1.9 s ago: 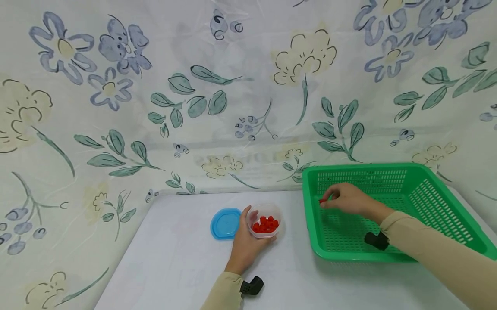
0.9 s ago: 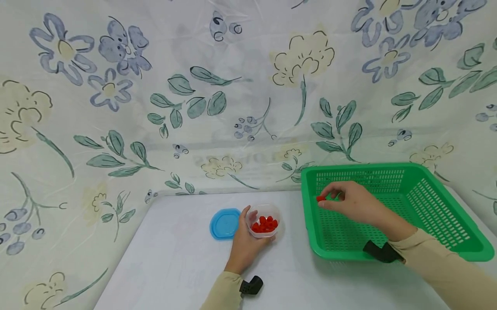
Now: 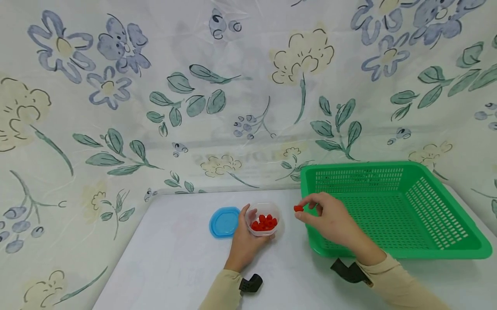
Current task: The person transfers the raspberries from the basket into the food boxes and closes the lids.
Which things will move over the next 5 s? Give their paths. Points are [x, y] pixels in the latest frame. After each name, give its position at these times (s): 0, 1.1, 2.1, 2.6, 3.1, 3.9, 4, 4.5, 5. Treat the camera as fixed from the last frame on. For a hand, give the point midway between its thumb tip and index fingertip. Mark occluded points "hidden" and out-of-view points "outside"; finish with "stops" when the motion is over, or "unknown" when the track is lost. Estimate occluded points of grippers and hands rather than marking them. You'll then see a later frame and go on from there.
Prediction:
red raspberry: [298, 208] [264, 216] [266, 216] [267, 217] [269, 218] hidden hidden hidden hidden
left hand: [250, 217] [249, 218] [249, 217] [249, 217] [248, 217] [227, 205] [216, 200] [196, 203] [198, 213]
right hand: [284, 210] [253, 217] [254, 214] [254, 216] [255, 216] [250, 213] [247, 214] [225, 232] [216, 237]

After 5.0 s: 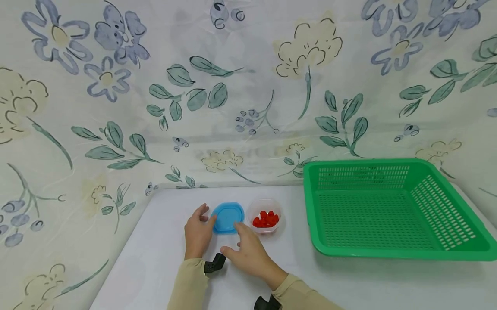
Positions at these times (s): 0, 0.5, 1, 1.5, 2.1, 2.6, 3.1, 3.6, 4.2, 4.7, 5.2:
blue plastic lid: [228, 218] [228, 218] [225, 218] [222, 219] [221, 214] [235, 210] [247, 208] [260, 208] [263, 210] stops
left hand: [199, 209] [201, 211] [197, 211] [193, 208] [192, 201] [204, 200] [218, 200] [230, 202] [236, 205] stops
right hand: [217, 233] [218, 229] [217, 230] [215, 229] [220, 221] [235, 212] [250, 206] [262, 198] [266, 199] [267, 200] [261, 200]

